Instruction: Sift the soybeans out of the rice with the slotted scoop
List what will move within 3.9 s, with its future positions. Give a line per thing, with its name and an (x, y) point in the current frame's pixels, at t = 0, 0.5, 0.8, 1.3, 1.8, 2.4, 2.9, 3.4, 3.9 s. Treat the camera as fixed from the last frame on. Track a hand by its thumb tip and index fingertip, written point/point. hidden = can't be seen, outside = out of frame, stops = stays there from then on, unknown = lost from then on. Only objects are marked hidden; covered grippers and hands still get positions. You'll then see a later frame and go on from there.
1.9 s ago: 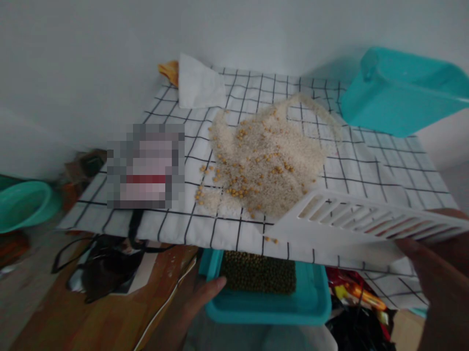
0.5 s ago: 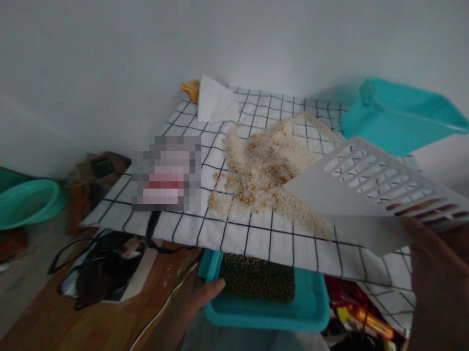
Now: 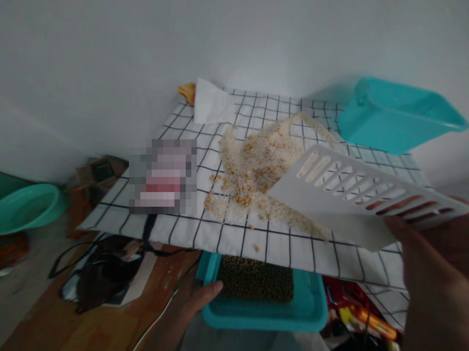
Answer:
white slotted plastic scoop: (355, 198) (304, 178) (300, 191) (298, 192) (297, 193) (334, 216) (350, 232) (357, 226) (364, 220)
shallow teal tray of beans: (259, 292) (256, 290) (248, 286) (250, 287) (251, 288) (250, 287) (255, 286) stops
right hand: (386, 217)/(397, 201) (329, 194)/(338, 181) (327, 198)/(332, 187) (323, 199)/(329, 188) (325, 200)/(328, 194) (362, 227)/(370, 216) (378, 249)/(392, 232) unknown

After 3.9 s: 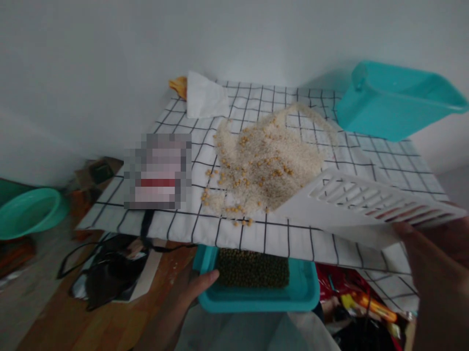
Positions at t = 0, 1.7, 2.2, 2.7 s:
white slotted plastic scoop: (363, 208) (354, 202) (348, 215) (339, 202)
left hand: (219, 267)/(219, 263) (222, 267)/(224, 259) (223, 265)/(223, 254) unknown
right hand: (392, 227)/(406, 217) (398, 216)/(401, 199) (390, 223)/(396, 201) (368, 220)/(375, 210)

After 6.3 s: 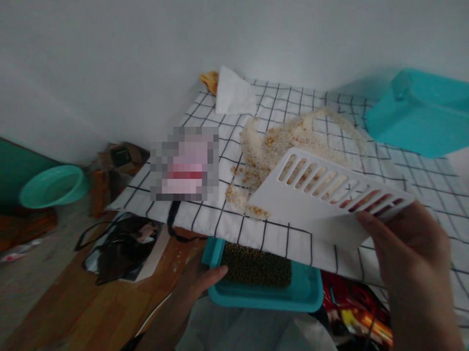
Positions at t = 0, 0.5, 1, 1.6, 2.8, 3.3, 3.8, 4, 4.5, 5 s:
white slotted plastic scoop: (326, 196) (323, 196) (321, 205) (322, 209) (338, 220) (319, 210) (284, 212) (299, 199) (318, 210) (310, 198)
right hand: (357, 211)/(361, 200) (354, 211)/(359, 193) (354, 217)/(358, 207) (361, 218)/(361, 211) (370, 223)/(374, 213) (353, 220)/(356, 207) (319, 222)/(322, 207) (330, 216)/(334, 199) (349, 222)/(350, 210) (338, 218)/(340, 205)

